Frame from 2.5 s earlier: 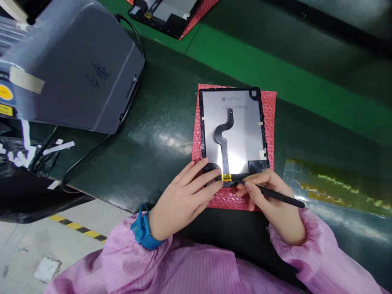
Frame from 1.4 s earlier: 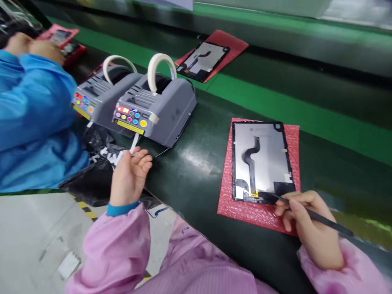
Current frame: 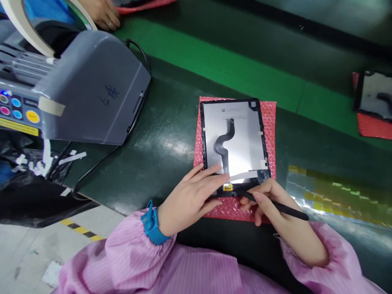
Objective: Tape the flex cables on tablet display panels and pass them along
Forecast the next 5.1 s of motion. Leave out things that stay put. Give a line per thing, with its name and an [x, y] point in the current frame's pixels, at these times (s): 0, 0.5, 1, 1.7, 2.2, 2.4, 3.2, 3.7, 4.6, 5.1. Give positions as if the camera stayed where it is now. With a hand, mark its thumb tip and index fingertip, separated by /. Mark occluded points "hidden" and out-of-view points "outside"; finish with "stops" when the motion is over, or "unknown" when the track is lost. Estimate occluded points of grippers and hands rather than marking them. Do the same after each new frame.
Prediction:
black tweezers: [277, 206] [274, 205] [274, 214] [272, 214] [274, 217] [275, 219] [298, 172] [256, 128] [248, 116] [281, 120]
white tape strip: [244, 176] [244, 176] [245, 178] [237, 178] [242, 190] [250, 200] [250, 175] [226, 141] hidden hidden
left hand: [221, 199]/[231, 178] [220, 199]/[233, 177] [221, 199]/[233, 178] [216, 198]/[227, 178] [216, 200]/[232, 184] [211, 200]/[233, 196] [217, 200]/[242, 182] [224, 187]/[225, 168] [222, 188]/[226, 166] [219, 186]/[223, 162]
right hand: [252, 192]/[255, 203] [252, 190]/[254, 202] [255, 199]/[256, 211] [255, 196]/[255, 208] [252, 196]/[252, 208] [252, 198]/[253, 207] [245, 178]/[282, 173] [219, 142]/[250, 135] [231, 117]/[254, 113] [251, 121]/[281, 114]

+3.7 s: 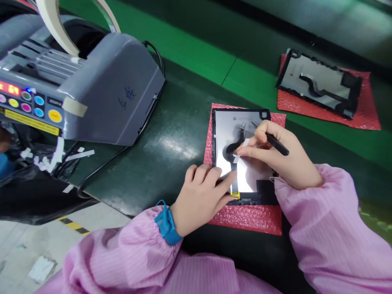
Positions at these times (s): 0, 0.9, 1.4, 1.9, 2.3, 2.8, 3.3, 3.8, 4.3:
black tweezers: [272, 140] [261, 126] [294, 133] [293, 105] [293, 90] [268, 173] [372, 217] [353, 208] [361, 214]
tablet display panel: [244, 157] [244, 157] [252, 150] [345, 120] outside stops
red bubble wrap sheet: [245, 167] [245, 167] [257, 168] [344, 133] outside stops
tablet display panel: [319, 84] [319, 84] [319, 84] [319, 84] [295, 28] [278, 88] [264, 149] [250, 153] [250, 153]
red bubble wrap sheet: [326, 92] [326, 92] [326, 92] [326, 92] [290, 49] [260, 111] [249, 165] [239, 162] [239, 162]
left hand: [232, 194]/[234, 175] [230, 195]/[234, 173] [226, 193]/[232, 169] [215, 181]/[228, 165] [221, 149]/[226, 139] [252, 126]/[241, 113] [234, 156]/[232, 145] [219, 187]/[226, 158] [222, 195]/[238, 173]
right hand: [235, 151]/[263, 146] [243, 125]/[267, 124] [264, 131]/[293, 126] unknown

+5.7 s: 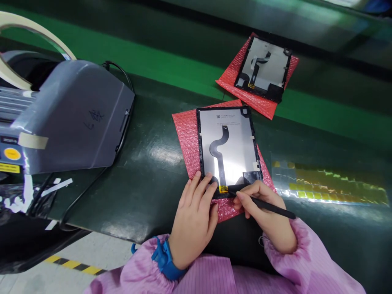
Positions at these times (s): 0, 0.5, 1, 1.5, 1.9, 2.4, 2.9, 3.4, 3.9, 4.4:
black tweezers: [265, 205] [265, 204] [265, 205] [265, 205] [282, 202] [283, 204] [284, 206] [277, 200] [277, 153] [239, 145]
white tape strip: [28, 188] [28, 188] [28, 188] [28, 188] [28, 188] [28, 188] [23, 183] [227, 187] [236, 158] [213, 151]
left hand: [213, 204]/[219, 184] [213, 203]/[217, 187] [212, 203]/[217, 187] [213, 204]/[224, 192] [217, 203]/[230, 187] [66, 194]/[93, 182] [1, 187]/[50, 191] [215, 222]/[213, 195] [223, 203]/[233, 184] [225, 197]/[225, 181]
right hand: [236, 193]/[242, 202] [236, 194]/[241, 202] [237, 193]/[242, 202] [236, 193]/[242, 201] [256, 186]/[259, 192] [256, 189]/[257, 195] [257, 189]/[257, 195] [251, 195]/[251, 190] [233, 158]/[257, 151] [209, 150]/[228, 146]

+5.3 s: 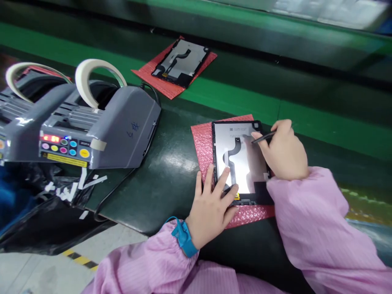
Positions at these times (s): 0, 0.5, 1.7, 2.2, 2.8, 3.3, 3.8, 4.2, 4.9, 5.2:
black tweezers: [265, 136] [324, 113] hidden outside outside outside [328, 196] [371, 204] [347, 224] [352, 224]
tablet display panel: [241, 163] [269, 115] [273, 58] stops
red bubble wrap sheet: [233, 171] [257, 132] [256, 64] stops
tablet display panel: hidden hidden hidden hidden [255, 145] [295, 187] [263, 180] [253, 178] [256, 176] [256, 176]
red bubble wrap sheet: hidden hidden hidden outside [241, 129] [246, 143] [254, 191] [255, 185] [258, 179] [258, 179]
left hand: [238, 208]/[237, 187] [233, 202]/[236, 183] [235, 183]/[242, 174] [285, 192]/[309, 185] [255, 189]/[239, 151] [249, 149]/[252, 145] [235, 141]/[244, 143] [238, 144]/[232, 139] [239, 170]/[250, 145] [242, 208]/[254, 178]
right hand: [252, 134]/[267, 134] [287, 115]/[320, 109] unknown

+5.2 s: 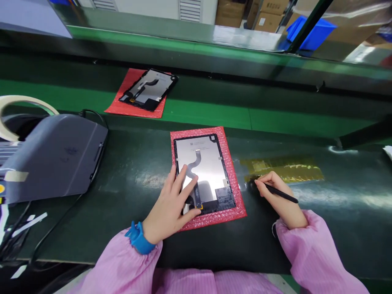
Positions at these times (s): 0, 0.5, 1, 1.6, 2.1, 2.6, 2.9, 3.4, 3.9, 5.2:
black tweezers: [277, 192] [278, 191] [278, 190] [241, 217] [232, 221] [230, 221] [230, 222] [230, 221] [248, 215] [239, 184]
white tape strip: [4, 217] [4, 217] [4, 217] [4, 217] [4, 217] [4, 217] [4, 217] [4, 217] [4, 217] [221, 183]
left hand: [197, 207]/[197, 176] [202, 217]/[201, 184] [204, 219]/[202, 185] [195, 226]/[202, 203] [195, 224]/[202, 202] [196, 225]/[201, 208] [196, 224]/[201, 208] [195, 223]/[202, 211] [158, 220]/[167, 201] [191, 223]/[201, 198]
right hand: [254, 180]/[261, 187] [255, 180]/[261, 186] [254, 180]/[261, 187] [220, 208]/[227, 216] [210, 213]/[216, 219] [209, 213]/[215, 219] [208, 213]/[215, 218] [210, 211]/[217, 217] [227, 201]/[233, 208] [207, 183]/[230, 180]

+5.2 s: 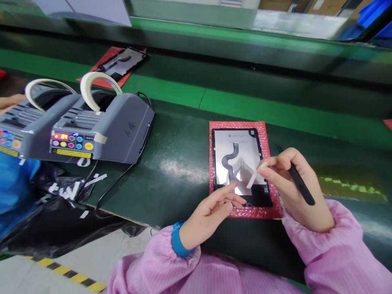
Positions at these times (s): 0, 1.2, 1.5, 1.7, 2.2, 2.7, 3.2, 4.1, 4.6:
black tweezers: [296, 177] [244, 143] [271, 151] [271, 146] [308, 95] [346, 121] [350, 193] [243, 161] [276, 161]
tablet display panel: [240, 167] [240, 167] [240, 167] [235, 157] [272, 71] stops
red bubble wrap sheet: [243, 170] [243, 170] [243, 170] [236, 163] [275, 73] stops
tablet display panel: hidden [389, 121] [389, 121] [389, 121] [389, 121] outside [291, 139] [249, 206] [262, 199]
red bubble wrap sheet: [388, 125] [388, 125] [388, 125] [388, 125] [388, 125] outside [321, 149] [251, 222] [248, 211]
left hand: [232, 206]/[239, 186] [223, 195]/[228, 182] [221, 203]/[222, 179] [220, 197]/[219, 174] [214, 189]/[217, 171] [212, 184]/[221, 168] [232, 153]/[251, 160] [223, 196]/[226, 181] [216, 177]/[217, 175]
right hand: [257, 170]/[280, 173] [233, 140]/[250, 138] [257, 149]/[272, 149] [249, 147]/[268, 146] [296, 99]/[318, 90] [354, 123]/[377, 110] [333, 175]/[330, 177] [236, 180]/[241, 165] [256, 177]/[274, 161]

